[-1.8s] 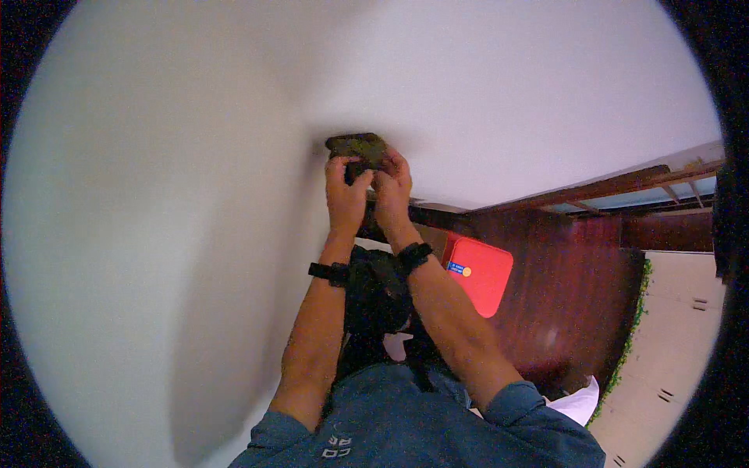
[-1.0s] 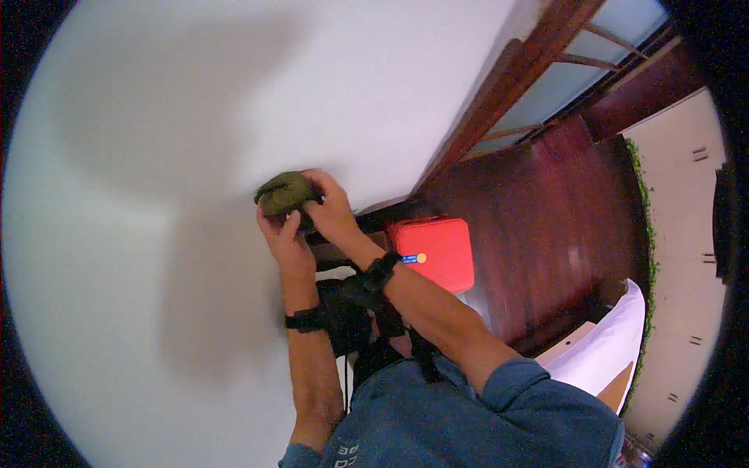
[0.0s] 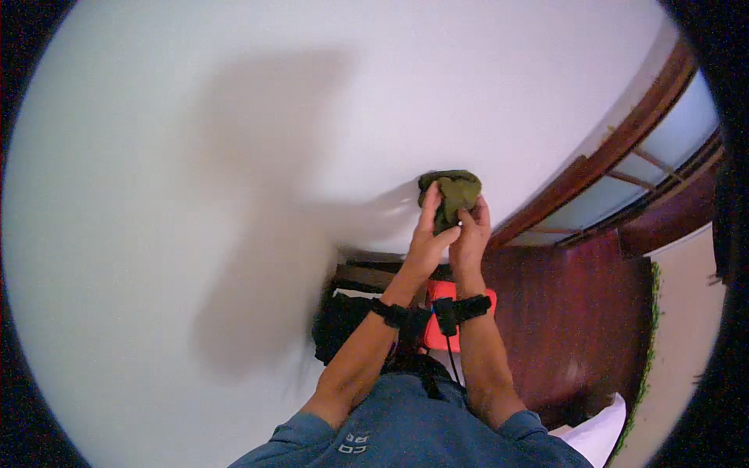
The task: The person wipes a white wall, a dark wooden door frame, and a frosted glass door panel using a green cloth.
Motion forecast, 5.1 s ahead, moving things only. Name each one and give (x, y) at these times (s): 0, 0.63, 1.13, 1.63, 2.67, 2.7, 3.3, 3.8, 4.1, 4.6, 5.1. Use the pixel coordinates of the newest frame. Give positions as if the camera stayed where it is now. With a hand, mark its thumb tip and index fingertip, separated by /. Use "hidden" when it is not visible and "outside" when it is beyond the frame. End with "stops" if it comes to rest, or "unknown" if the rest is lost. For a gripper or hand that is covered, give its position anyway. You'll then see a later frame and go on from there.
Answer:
green cloth: (451, 193) (325, 83) (285, 178) (338, 172) (163, 136) (161, 137) (167, 146) (142, 88) (97, 89) (157, 64) (79, 60)
left hand: (457, 228)/(434, 182) (342, 103)/(310, 87) (300, 204)/(280, 181) (339, 210)/(331, 173) (172, 159)/(172, 134) (165, 161)/(168, 136) (168, 171)/(176, 144) (139, 119)/(163, 91) (83, 142)/(112, 94) (116, 138)/(139, 113) (117, 145)/(142, 134)
right hand: (461, 208)/(470, 189) (336, 93)/(337, 75) (298, 195)/(302, 172) (346, 196)/(365, 174) (174, 159)/(181, 118) (172, 161)/(179, 122) (174, 177)/(177, 136) (144, 128)/(142, 87) (98, 135)/(99, 95) (155, 95)/(175, 40) (93, 70)/(63, 62)

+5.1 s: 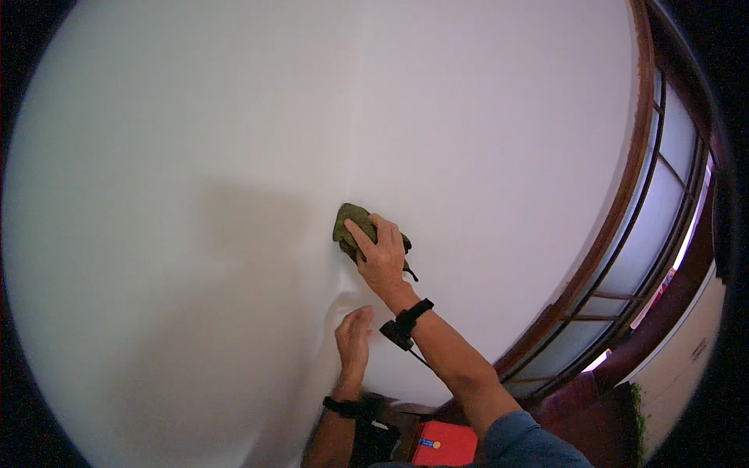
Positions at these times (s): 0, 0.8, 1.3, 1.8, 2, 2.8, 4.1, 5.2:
green cloth: (358, 232) (433, 239) (413, 215) (284, 167) (230, 159) (313, 156) (251, 105) (318, 109)
left hand: (363, 311)/(369, 309) (294, 254)/(271, 223) (262, 220)/(243, 193) (287, 237)/(278, 210) (290, 235)/(283, 213) (284, 234)/(271, 207) (283, 230)/(276, 204) (275, 233)/(266, 207)
right hand: (360, 247)/(348, 221) (436, 256)/(444, 225) (414, 234)/(437, 206) (297, 184)/(284, 154) (245, 170)/(226, 150) (332, 172)/(315, 142) (266, 122)/(249, 87) (333, 120)/(321, 90)

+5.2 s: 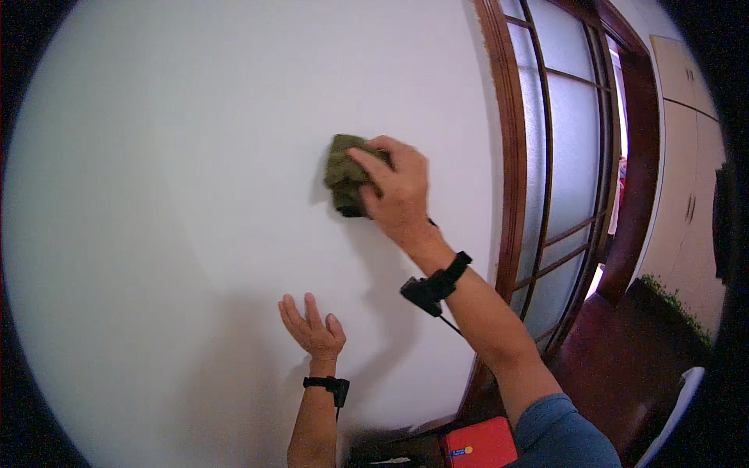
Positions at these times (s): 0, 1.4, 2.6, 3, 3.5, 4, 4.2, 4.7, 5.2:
green cloth: (352, 173) (229, 179) (221, 217) (259, 258) (394, 369) outside hidden hidden (244, 137)
left hand: (327, 313)/(308, 293) (338, 315)/(323, 294) (298, 295)/(290, 290) (263, 299)/(281, 290) (379, 389)/(392, 367) unknown
right hand: (368, 179)/(355, 152) (245, 179)/(223, 155) (238, 230)/(210, 204) (279, 280)/(251, 250) (424, 383)/(400, 366) unknown

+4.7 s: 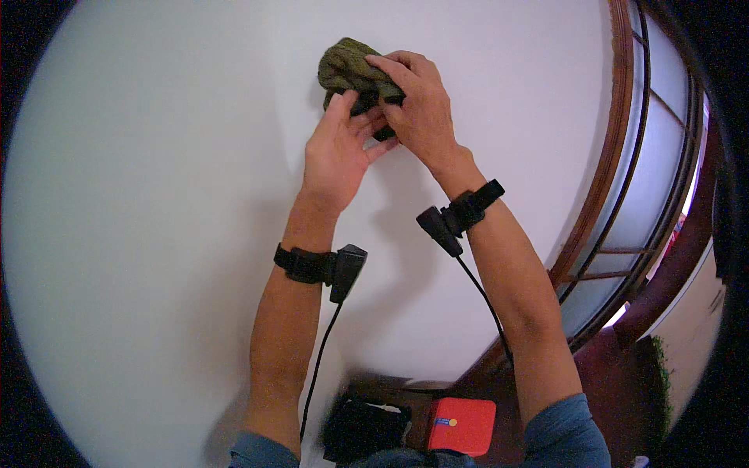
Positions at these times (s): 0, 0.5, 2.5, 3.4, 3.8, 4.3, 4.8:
green cloth: (356, 76) (336, 201) (406, 172) (496, 176) (494, 195) (488, 216) (475, 230)
left hand: (337, 95)/(370, 86) (323, 211)/(339, 204) (403, 183)/(402, 174) (495, 194)/(495, 176) (486, 213)/(491, 195) (478, 225)/(484, 216) (466, 239)/(468, 233)
right hand: (385, 103)/(373, 60) (349, 213)/(340, 197) (417, 180)/(418, 168) (497, 186)/(511, 175) (497, 205)/(508, 199) (490, 224)/(502, 217) (474, 243)/(487, 233)

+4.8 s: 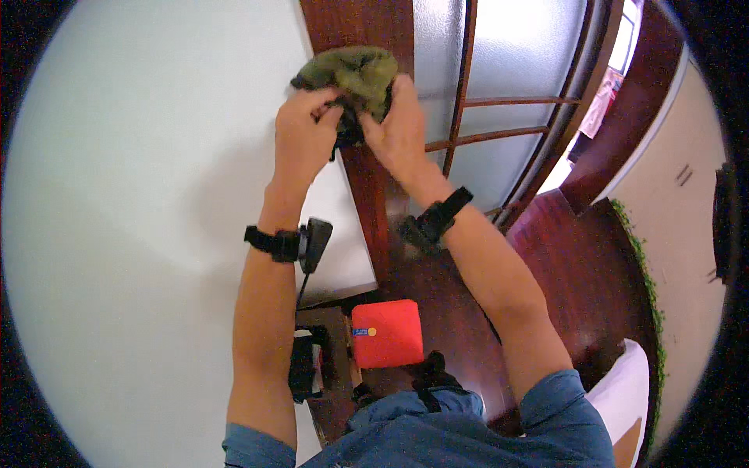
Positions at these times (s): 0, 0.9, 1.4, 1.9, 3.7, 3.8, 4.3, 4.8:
green cloth: (351, 84) (365, 195) (367, 35) outside (343, 62) (349, 88) (362, 150) (349, 74)
left hand: (336, 109)/(336, 95) (355, 207)/(356, 201) (386, 105)/(365, 65) (380, 130)/(373, 110) (378, 141)/(351, 124) (375, 146)/(347, 126) (366, 176)/(355, 162) (360, 112)/(332, 92)
right hand: (361, 112)/(382, 82) (375, 204)/(385, 189) (401, 42)/(402, 9) unknown

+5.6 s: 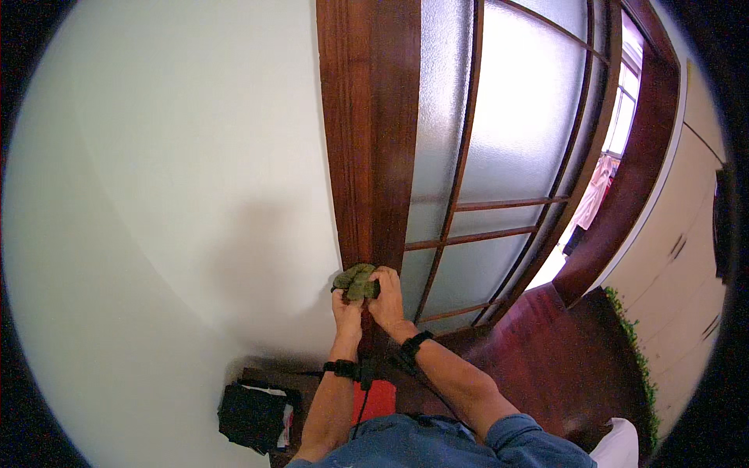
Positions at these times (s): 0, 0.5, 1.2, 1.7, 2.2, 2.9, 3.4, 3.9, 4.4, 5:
green cloth: (357, 282) (353, 203) (354, 308) (346, 339) (357, 316) (346, 223) (351, 292) (361, 230) (351, 123) (339, 244)
left hand: (362, 288)/(353, 280) (350, 224)/(342, 215) (355, 311)/(351, 301) (349, 339)/(346, 331) (358, 323)/(353, 315) (344, 235)/(330, 216) (358, 300)/(342, 282) (355, 247)/(341, 238) (357, 153)/(326, 118) (352, 248)/(328, 239)
right hand: (371, 291)/(373, 276) (368, 226)/(378, 201) (366, 320)/(375, 305) (352, 345)/(361, 340) (363, 323)/(369, 316) (360, 239)/(374, 231) (358, 303)/(372, 294) (372, 246)/(388, 235) (362, 139)/(383, 123) (355, 257)/(355, 240)

